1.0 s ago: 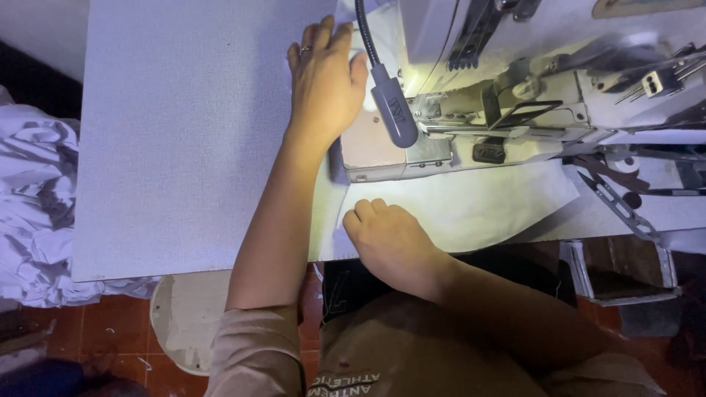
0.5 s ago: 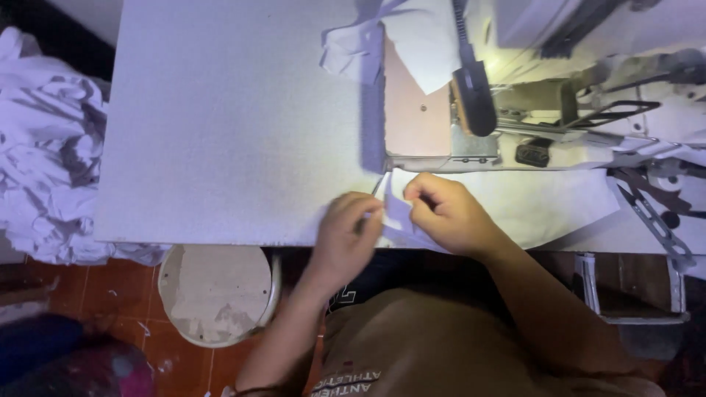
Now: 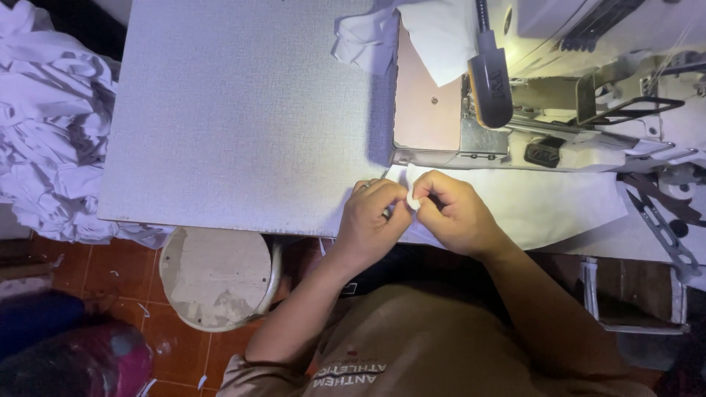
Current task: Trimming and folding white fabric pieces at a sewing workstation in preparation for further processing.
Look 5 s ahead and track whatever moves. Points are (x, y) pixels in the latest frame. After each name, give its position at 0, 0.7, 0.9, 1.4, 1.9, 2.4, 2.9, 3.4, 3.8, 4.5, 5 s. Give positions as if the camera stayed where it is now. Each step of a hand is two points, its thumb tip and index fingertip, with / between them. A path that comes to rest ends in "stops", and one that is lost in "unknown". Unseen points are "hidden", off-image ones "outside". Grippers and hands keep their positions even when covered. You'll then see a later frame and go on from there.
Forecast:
white fabric piece: (510, 205) (510, 203) (507, 208) (522, 239) (448, 226) (464, 221) (466, 205) (463, 213) (452, 187) (441, 140) (438, 115)
left hand: (405, 201)/(403, 209) (406, 179)/(400, 186) (399, 179)/(397, 190) (458, 254)/(471, 258) (456, 106)/(459, 113) (509, 179)/(487, 134) (513, 182)/(491, 123) (503, 164)/(482, 131) (441, 112)/(470, 81) (425, 0)/(439, 1) (444, 205)/(480, 167)
right hand: (423, 199)/(419, 206) (473, 196)/(458, 192) (533, 210)/(520, 207) (583, 226)/(556, 208) (453, 273)/(444, 283) (464, 286)/(463, 309) (467, 269)/(459, 283) (461, 276)/(454, 280) (459, 266)/(458, 279) (457, 188)/(440, 178) (468, 202)/(462, 228)

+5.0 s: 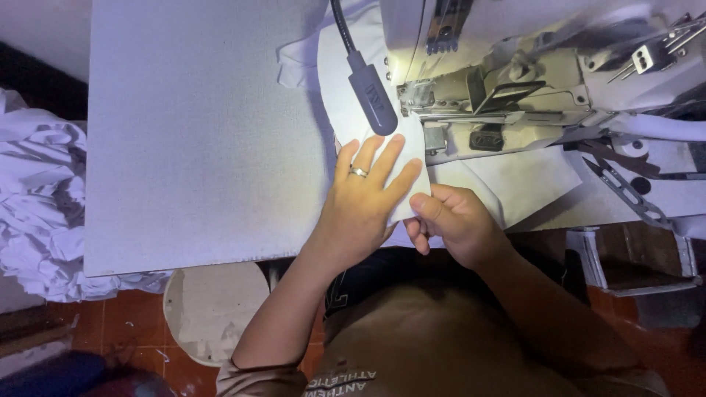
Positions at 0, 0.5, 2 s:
white fabric piece: (370, 124) (363, 114) (352, 49)
left hand: (395, 207)/(415, 166) (404, 201)/(420, 167) (368, 91)/(370, 56)
right hand: (415, 200)/(416, 226) (422, 192)/(419, 182) (416, 158)/(422, 141)

